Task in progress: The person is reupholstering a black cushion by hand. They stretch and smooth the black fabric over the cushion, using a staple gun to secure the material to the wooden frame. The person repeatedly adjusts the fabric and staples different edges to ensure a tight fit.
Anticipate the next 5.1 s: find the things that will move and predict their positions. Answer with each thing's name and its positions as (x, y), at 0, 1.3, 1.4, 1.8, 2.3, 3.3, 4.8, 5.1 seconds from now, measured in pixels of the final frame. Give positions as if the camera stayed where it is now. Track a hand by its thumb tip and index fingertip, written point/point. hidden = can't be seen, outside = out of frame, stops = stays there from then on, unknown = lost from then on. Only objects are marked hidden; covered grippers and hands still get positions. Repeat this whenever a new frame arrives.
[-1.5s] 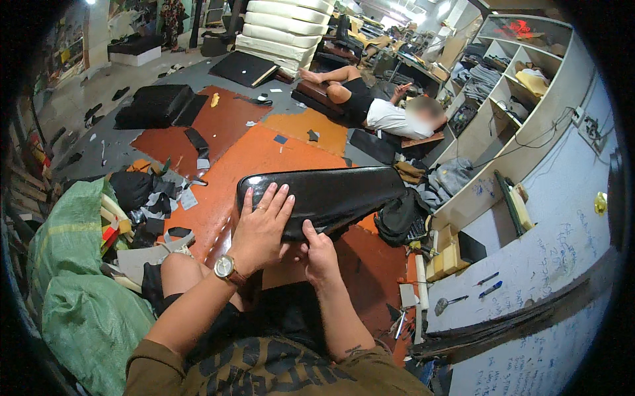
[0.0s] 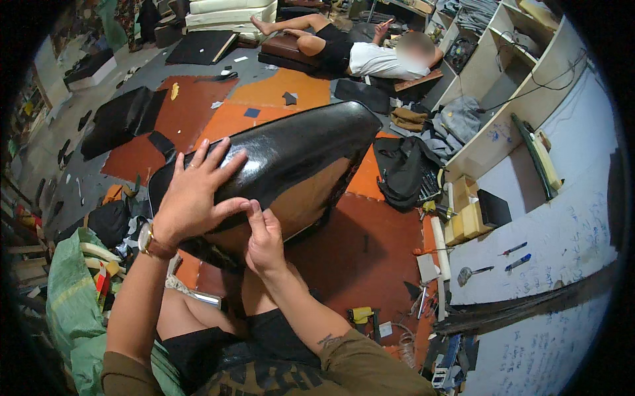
black upholstered cushion with wooden base: (266, 186) (254, 175) (256, 176) (252, 175) (257, 176) (261, 209) (256, 203) (254, 205)
yellow and black pneumatic staple gun: (364, 321) (347, 253) (338, 228) (281, 195) (300, 216) (356, 299) stops
left hand: (244, 206)/(240, 156) (235, 171)/(212, 124) (238, 171)/(215, 124) (235, 172)/(217, 128) (213, 210)/(211, 148) (202, 236)/(199, 193) (199, 240)/(184, 198) (195, 238)/(185, 195)
right hand: (255, 203)/(243, 217) (335, 262)/(340, 256) (321, 231)/(327, 221) (272, 191)/(280, 183) (292, 221)/(300, 214) (233, 203)/(236, 219) (224, 215)/(225, 229) (202, 220)/(209, 232)

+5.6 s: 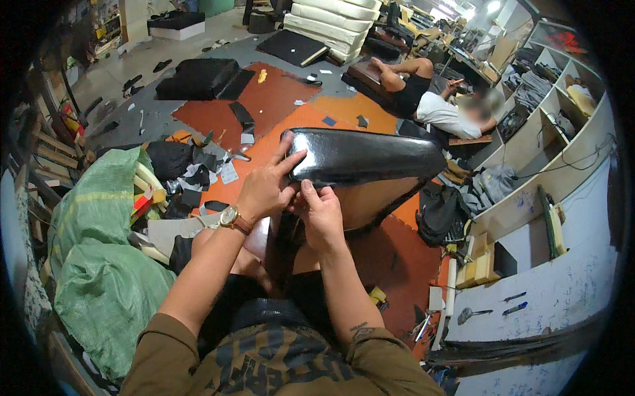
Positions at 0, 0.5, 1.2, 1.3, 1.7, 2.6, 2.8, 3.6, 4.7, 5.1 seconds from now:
black upholstered cushion with wooden base: (355, 180) (349, 172) (348, 168) (348, 169) (349, 171) (359, 186) (360, 185) (372, 183) (367, 177) (365, 175)
left hand: (287, 186)/(301, 151) (293, 164)/(297, 145) (290, 163)/(298, 142) (293, 167)/(298, 143) (301, 167)/(300, 146) (291, 195)/(292, 192) (288, 194)/(292, 191) (280, 185)/(289, 180) (278, 178)/(286, 173) (279, 180)/(292, 166)
right hand: (306, 180)/(303, 186) (299, 179)/(299, 180) (301, 180)/(307, 177) (299, 181)/(304, 179) (297, 183)/(303, 180) (301, 208)/(306, 206) (300, 208)/(304, 206) (297, 196)/(301, 195) (298, 190)/(301, 187) (292, 192)/(295, 189)

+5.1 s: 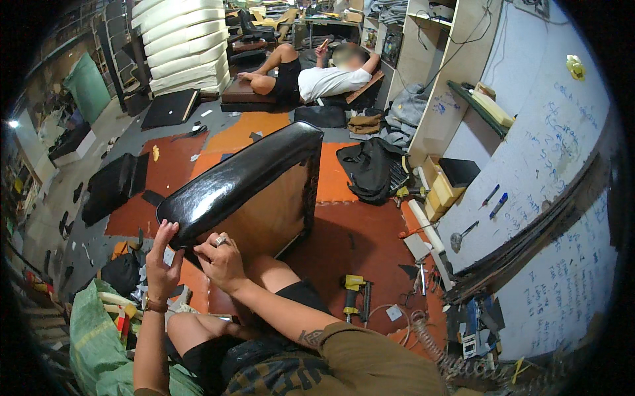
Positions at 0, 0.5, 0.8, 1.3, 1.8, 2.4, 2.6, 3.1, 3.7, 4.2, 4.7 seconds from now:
black upholstered cushion with wooden base: (248, 198) (252, 194) (251, 198) (249, 199) (243, 202) (243, 199) (245, 199) (243, 202) (227, 197) (229, 202) (229, 205)
left hand: (181, 250)/(182, 233) (173, 244)/(168, 222) (162, 243)/(157, 222) (157, 238)/(144, 220) (159, 246)/(139, 217) (150, 237)/(136, 212) (155, 236)/(141, 210) (186, 241)/(169, 211) (198, 243)/(180, 216) (196, 248)/(190, 216) (193, 244)/(188, 217)
right hand: (199, 253)/(199, 249) (190, 247)/(194, 245) (184, 248)/(184, 244) (189, 249)/(190, 251) (204, 230)/(201, 236) (214, 227)/(210, 233) (212, 232)/(208, 239) (231, 236)/(229, 239) (215, 217)/(215, 224) (208, 224)/(211, 234) (204, 228)/(205, 238)

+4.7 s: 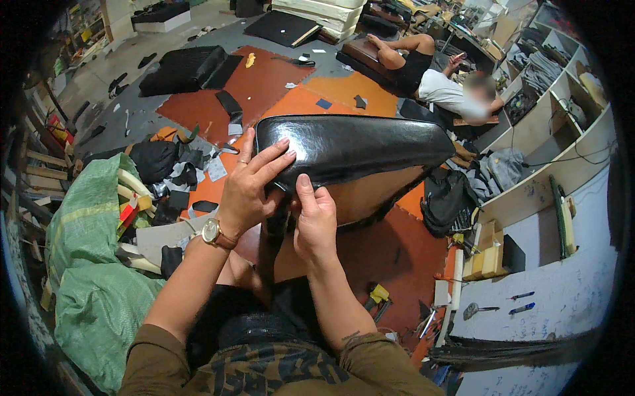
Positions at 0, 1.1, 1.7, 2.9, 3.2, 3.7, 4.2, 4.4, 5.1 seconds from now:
black upholstered cushion with wooden base: (347, 170) (341, 161) (345, 163) (332, 160) (331, 157) (337, 153) (336, 158) (344, 163) (353, 184)
yellow and black pneumatic staple gun: (377, 300) (377, 300) (377, 300) (379, 296) (371, 227) (326, 195) (366, 251) (368, 311) (378, 300)
left hand: (277, 186)/(293, 156) (279, 175)/(277, 149) (300, 155)/(308, 131) (301, 153)/(309, 107) (305, 155)/(312, 110) (300, 156)/(313, 115) (294, 164)/(311, 119) (300, 180)/(316, 124) (273, 185)/(286, 154)
right hand: (304, 177)/(296, 187) (298, 169)/(286, 170) (291, 169)/(276, 172) (369, 289)/(372, 293) (361, 232)/(368, 227) (324, 202)/(328, 195) (358, 253)/(368, 250) (367, 273)/(372, 274) (300, 185)/(293, 191)

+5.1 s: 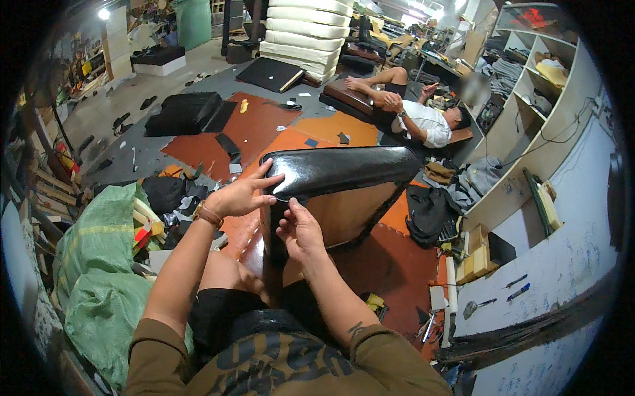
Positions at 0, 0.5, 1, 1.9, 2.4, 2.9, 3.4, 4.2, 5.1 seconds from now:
black upholstered cushion with wooden base: (335, 196) (335, 192) (333, 194) (322, 178) (319, 171) (317, 171) (313, 170) (316, 174) (354, 252)
yellow and black pneumatic staple gun: (375, 305) (375, 305) (375, 305) (375, 305) (372, 305) (375, 303) (278, 180) (311, 200) hidden
left hand: (275, 200)/(283, 178) (278, 206)/(285, 179) (278, 203)/(287, 181) (273, 172)/(272, 158) (270, 165)/(274, 147) (276, 166)/(280, 149) (276, 170)/(279, 152) (280, 184)/(282, 169) (317, 269)/(331, 252)
right hand: (295, 199)/(290, 205) (295, 198)/(291, 209) (292, 196)/(291, 206) (275, 182)/(271, 188) (366, 307)/(382, 304) (367, 298)/(371, 298) (304, 195)/(303, 205) (326, 213)/(329, 208) (423, 267)/(437, 257)

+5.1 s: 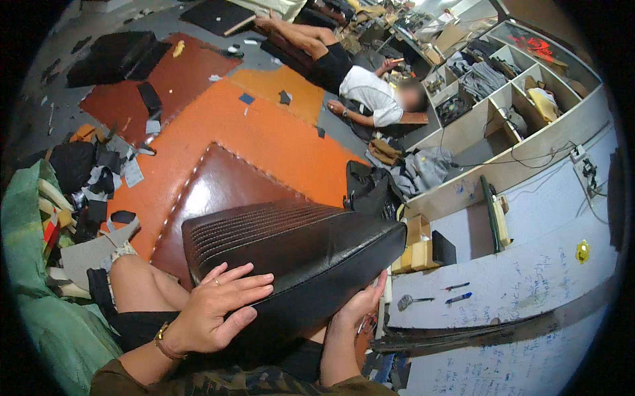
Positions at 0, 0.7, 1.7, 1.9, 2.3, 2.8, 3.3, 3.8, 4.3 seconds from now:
black upholstered cushion with wooden base: (293, 265) (295, 274) (296, 271) (292, 268) (297, 257) (291, 180) (271, 189) (254, 202) (222, 149)
left hand: (253, 314)/(269, 288) (347, 296)/(347, 264) (299, 364)/(319, 343) (278, 364)/(295, 341) (234, 342)/(265, 334) (225, 177)/(221, 118) (178, 157)/(165, 144) (137, 223)/(146, 223) (160, 240)/(167, 233)
right hand: (370, 277)/(385, 265) (374, 296)/(382, 286) (390, 256)/(375, 252) (406, 242)/(401, 242) (375, 262)/(363, 255) (321, 217)/(335, 204) (367, 206)/(353, 205) (379, 182)/(374, 183) (364, 96)/(346, 87)

